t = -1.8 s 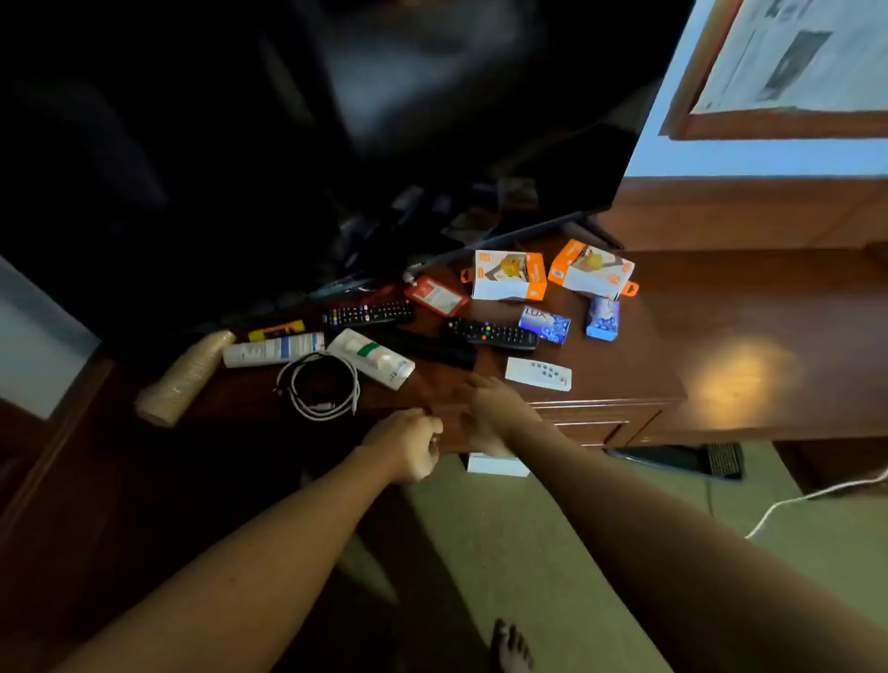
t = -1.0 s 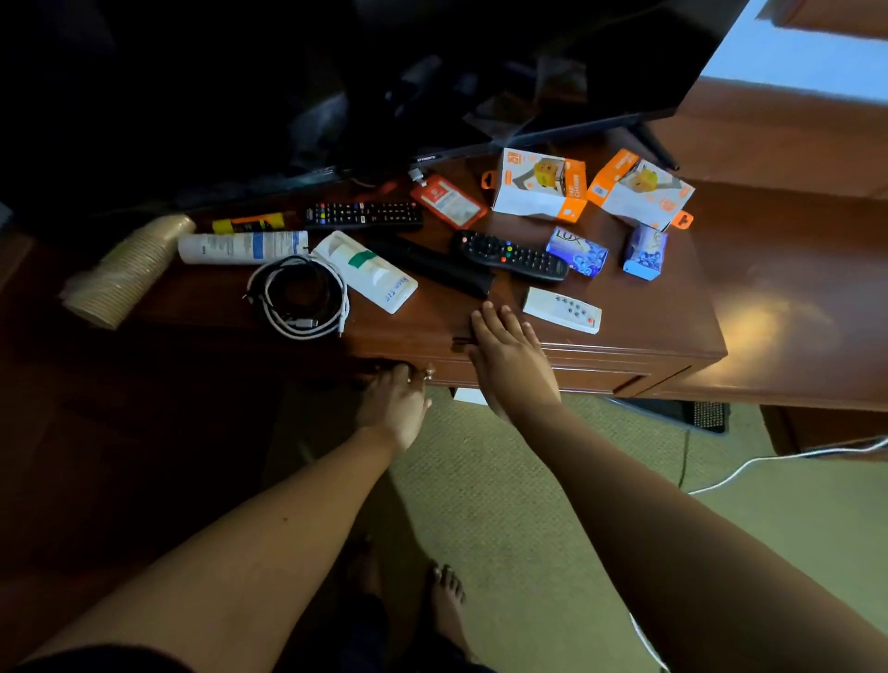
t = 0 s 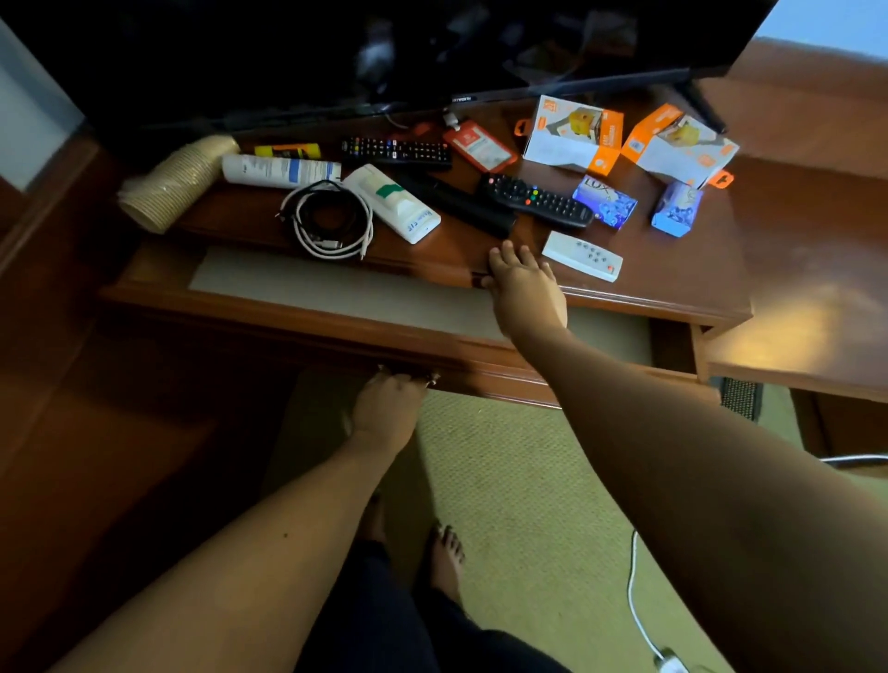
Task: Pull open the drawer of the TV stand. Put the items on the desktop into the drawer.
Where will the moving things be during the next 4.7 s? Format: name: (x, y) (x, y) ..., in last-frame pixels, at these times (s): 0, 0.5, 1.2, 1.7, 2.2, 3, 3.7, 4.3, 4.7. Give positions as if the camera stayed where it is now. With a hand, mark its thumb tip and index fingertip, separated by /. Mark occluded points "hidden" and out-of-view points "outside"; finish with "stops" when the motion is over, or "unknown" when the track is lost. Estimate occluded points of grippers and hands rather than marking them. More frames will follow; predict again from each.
wide wooden drawer: (409, 322) (399, 340) (388, 352) (390, 360) (384, 367) (458, 392) stops
left hand: (410, 398)/(416, 403) (412, 445)/(417, 443) (405, 487)/(412, 484) (397, 505)/(405, 503) (394, 515)/(406, 503) (440, 482)/(445, 456) (551, 236)/(555, 192) (649, 137)/(619, 108) (626, 155)/(615, 122)
right hand: (493, 276)/(497, 246) (496, 275)/(498, 239) (498, 276)/(499, 242) (492, 281)/(499, 244) (487, 290)/(498, 248) (499, 339)/(496, 298) (617, 265)/(618, 232) (672, 135)/(695, 119) (684, 178)/(676, 129)

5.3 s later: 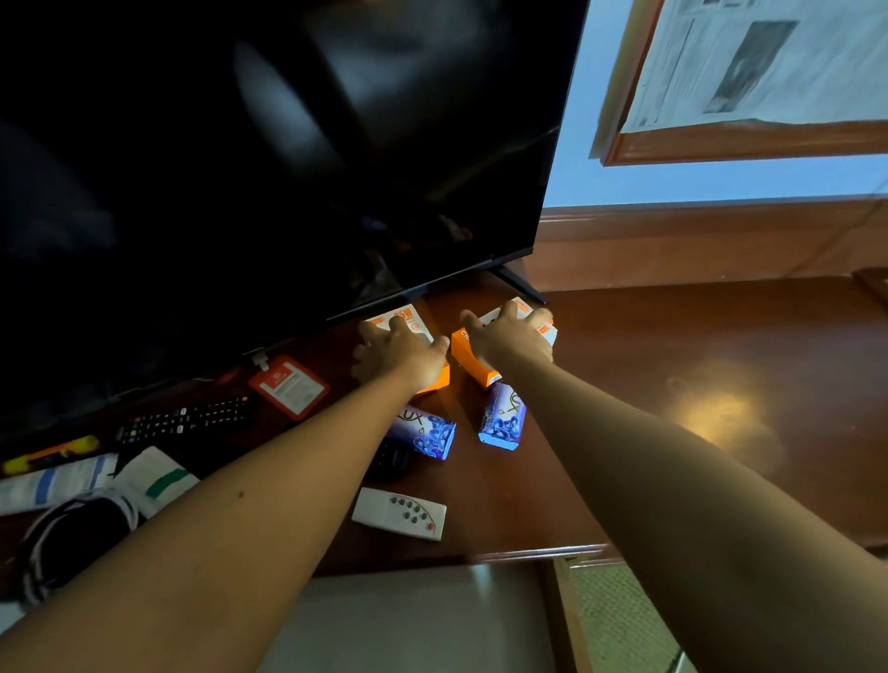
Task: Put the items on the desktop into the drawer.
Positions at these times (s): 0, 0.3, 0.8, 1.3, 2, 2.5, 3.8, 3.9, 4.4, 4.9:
orange and white charger box: (409, 344) (410, 343) (412, 338) (382, 442) outside outside outside stops
orange and white charger box: (499, 343) (491, 344) (493, 327) (496, 458) outside outside outside stops
blue Lux soap bar: (423, 432) (423, 432) (423, 432) (423, 432) (423, 432) (423, 432) (423, 432) (423, 432) (435, 435) (456, 446)
blue Lux soap bar: (502, 416) (502, 416) (502, 416) (502, 416) (502, 416) (502, 416) (502, 416) (502, 416) (498, 432) (510, 451)
left hand: (442, 337)/(394, 322) (446, 351)/(397, 318) (451, 347)/(403, 312) (431, 471)/(375, 409) outside outside (454, 592)/(447, 547) (449, 534)/(451, 496) (420, 447)/(446, 402) (455, 464)/(456, 410)
right hand: (467, 311)/(512, 306) (458, 324)/(506, 295) (454, 319)/(512, 282) (443, 462)/(510, 392) outside outside (524, 607)/(510, 567) (519, 545)/(507, 507) (517, 444)/(473, 397) (513, 485)/(513, 437)

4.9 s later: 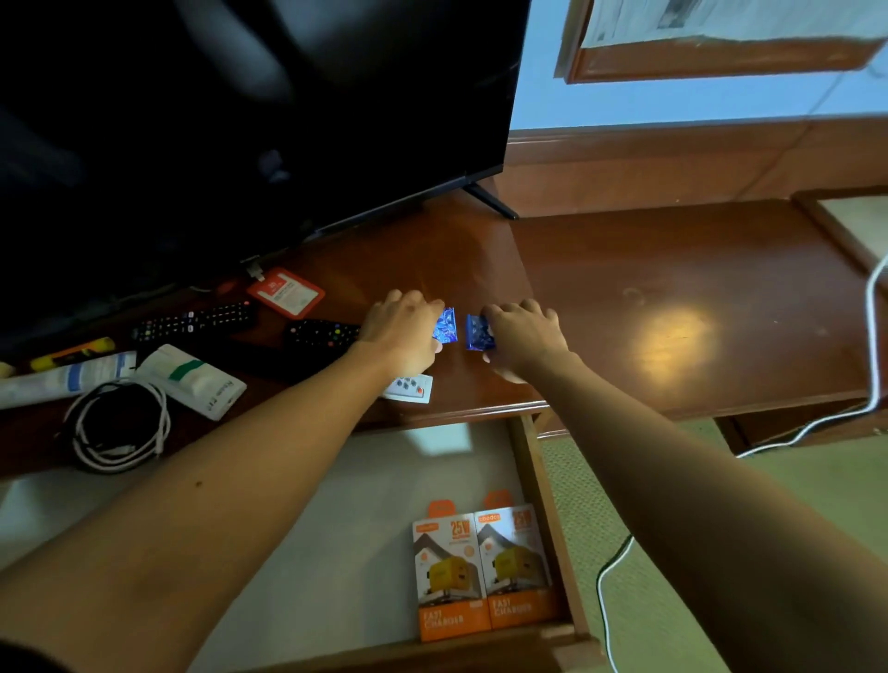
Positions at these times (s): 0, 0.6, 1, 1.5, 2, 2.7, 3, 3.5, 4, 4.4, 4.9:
blue Lux soap bar: (438, 325) (429, 485) (427, 480) (439, 471) (431, 476) (444, 479) (435, 482) stops
blue Lux soap bar: (484, 332) (481, 467) (482, 474) (476, 469) (487, 473) (495, 472) (486, 478) stops
rounded black remote with colored buttons: (326, 334) (326, 334) (326, 334) (326, 334) (326, 334) (326, 334) (326, 334) (326, 334) (337, 328) (362, 316) (352, 435)
small white remote: (408, 389) (408, 389) (408, 389) (408, 389) (408, 389) (408, 389) (408, 389) (408, 389) (443, 361) (449, 351) (415, 433)
left hand: (438, 339)/(438, 297) (435, 510)/(429, 449) (428, 499)/(426, 457) (439, 485)/(437, 453) (410, 487)/(414, 462) (429, 499)/(437, 479) (416, 486)/(414, 459) (331, 385)/(337, 358) (392, 341)/(388, 335) (388, 351)/(373, 324) (369, 483)/(348, 416)
right hand: (487, 359)/(487, 321) (488, 508)/(476, 443) (494, 489)/(478, 454) (485, 474)/(473, 457) (484, 506)/(473, 465) (481, 504)/(474, 467) (459, 488)/(462, 462) (401, 414)/(397, 378) (445, 383)/(461, 363) (444, 362)/(461, 340) (396, 447)/(424, 406)

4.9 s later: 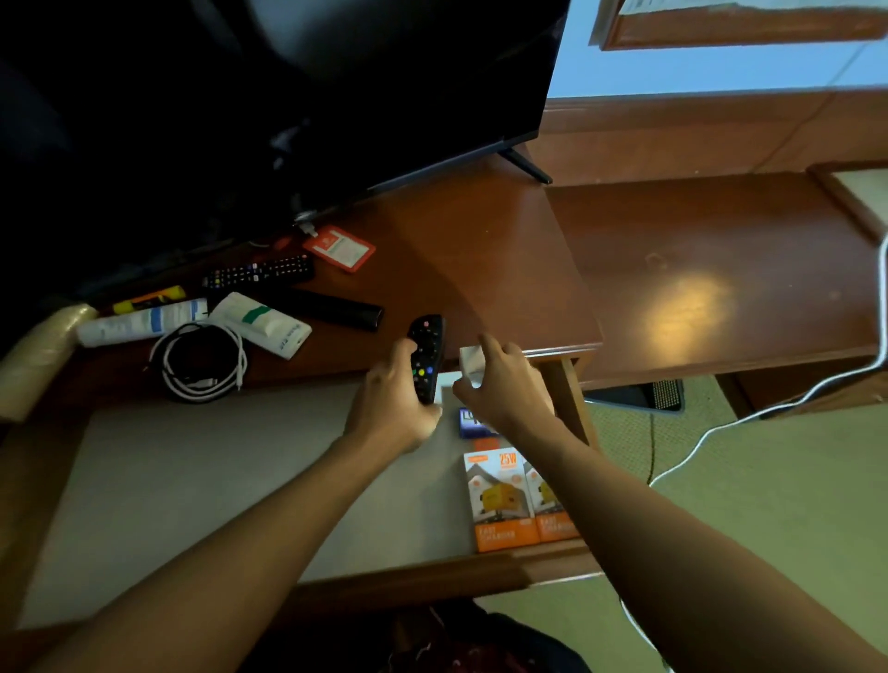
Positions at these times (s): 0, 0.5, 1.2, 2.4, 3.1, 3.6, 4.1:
rounded black remote with colored buttons: (423, 364) (386, 499) (391, 506) (376, 504) stops
small white remote: (473, 368) (437, 477) (456, 530) (456, 523) stops
flat white box with green stripe: (261, 325) (261, 325) (261, 325) (261, 325) (269, 331) (271, 330) (322, 327)
long plain black case: (325, 307) (325, 307) (325, 307) (325, 307) (317, 307) (314, 302) (369, 318)
left hand: (438, 407)/(416, 349) (407, 534)/(388, 447) (402, 514)/(391, 453) (404, 485)/(395, 456) (256, 348)/(290, 306) (268, 348)/(289, 317) (339, 354)/(333, 304)
right hand: (458, 379)/(480, 345) (422, 483)/(433, 446) (440, 498)/(442, 481) (438, 485)/(425, 448) (341, 329)/(336, 298) (336, 323)/(336, 297) (377, 354)/(388, 338)

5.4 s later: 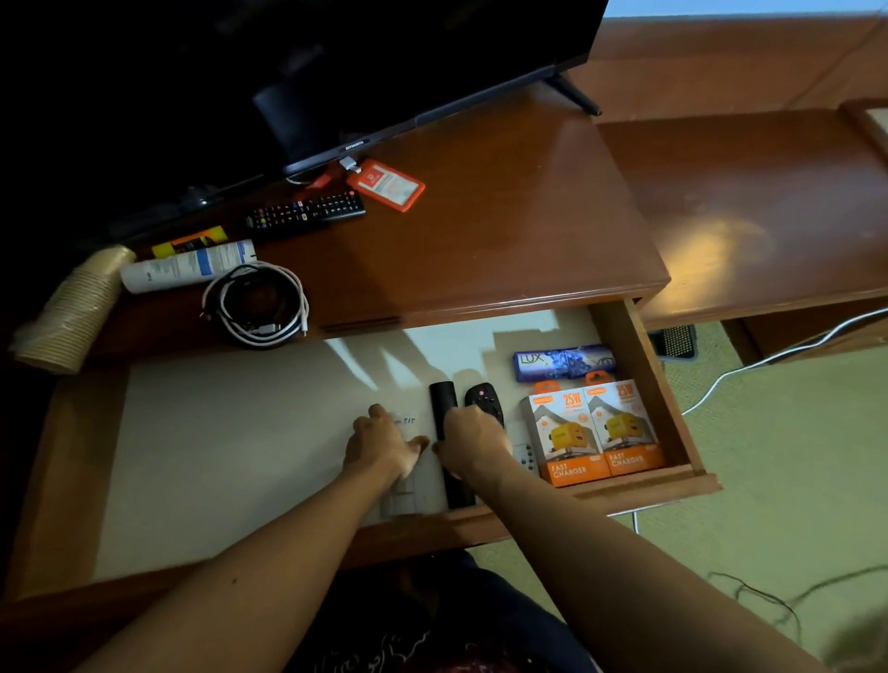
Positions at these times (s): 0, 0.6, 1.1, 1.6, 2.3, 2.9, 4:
flat white box with green stripe: (402, 461) (415, 465) (433, 461) (434, 460) (422, 460) stops
long plain black case: (450, 441) (456, 451) (465, 448) (465, 446) (415, 452) stops
coiled black and white cables: (257, 304) (257, 304) (257, 304) (257, 304) (257, 304) (257, 307) (341, 326)
left hand: (425, 436)/(382, 416) (428, 448)/(394, 409) (442, 452)/(413, 406) (443, 448)/(413, 404) (229, 354)/(232, 339) (218, 339)/(187, 305) (280, 333)/(272, 291)
right hand: (444, 439)/(454, 429) (443, 423)/(439, 388) (454, 425)/(450, 385) (456, 428)/(447, 384) (323, 318)/(327, 328) (275, 292)/(284, 267) (373, 308)/(370, 299)

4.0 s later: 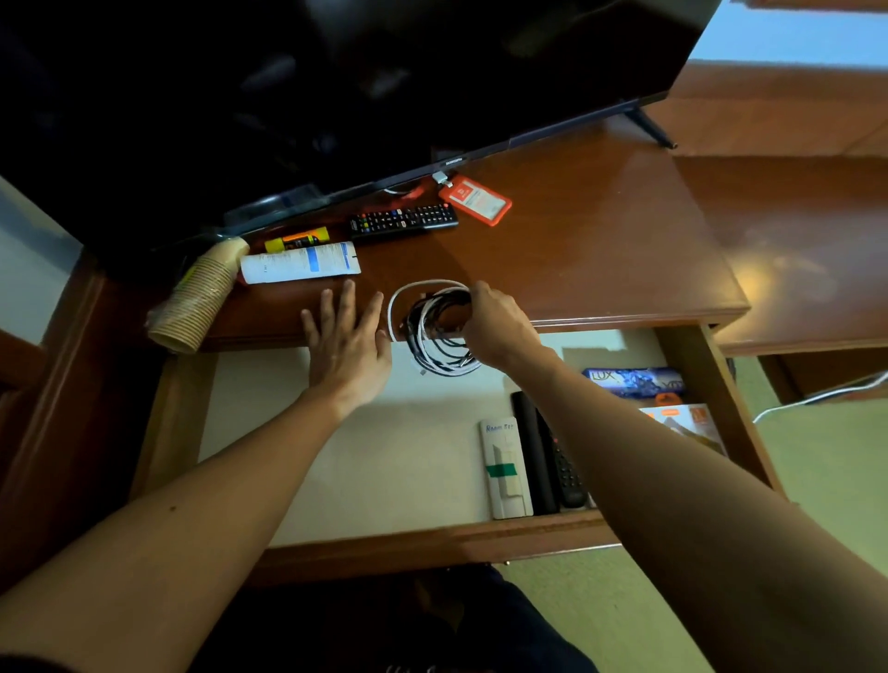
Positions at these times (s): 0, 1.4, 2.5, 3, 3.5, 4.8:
coiled black and white cables: (440, 329) (439, 484) (442, 486) (448, 482) stops
white tube with blue label: (300, 262) (300, 262) (300, 262) (300, 262) (306, 262) (405, 358)
rectangular black TV remote: (402, 221) (402, 221) (402, 221) (402, 221) (396, 222) (472, 356)
left hand: (380, 332)/(374, 291) (388, 336)/(376, 297) (387, 336)/(376, 296) (381, 320)/(372, 296) (328, 295)/(318, 251) (406, 388)/(390, 353)
right hand: (475, 314)/(471, 305) (392, 496)/(411, 440) (406, 506)/(412, 458) (420, 413)/(419, 391) (409, 256)/(399, 205) (463, 387)/(479, 353)

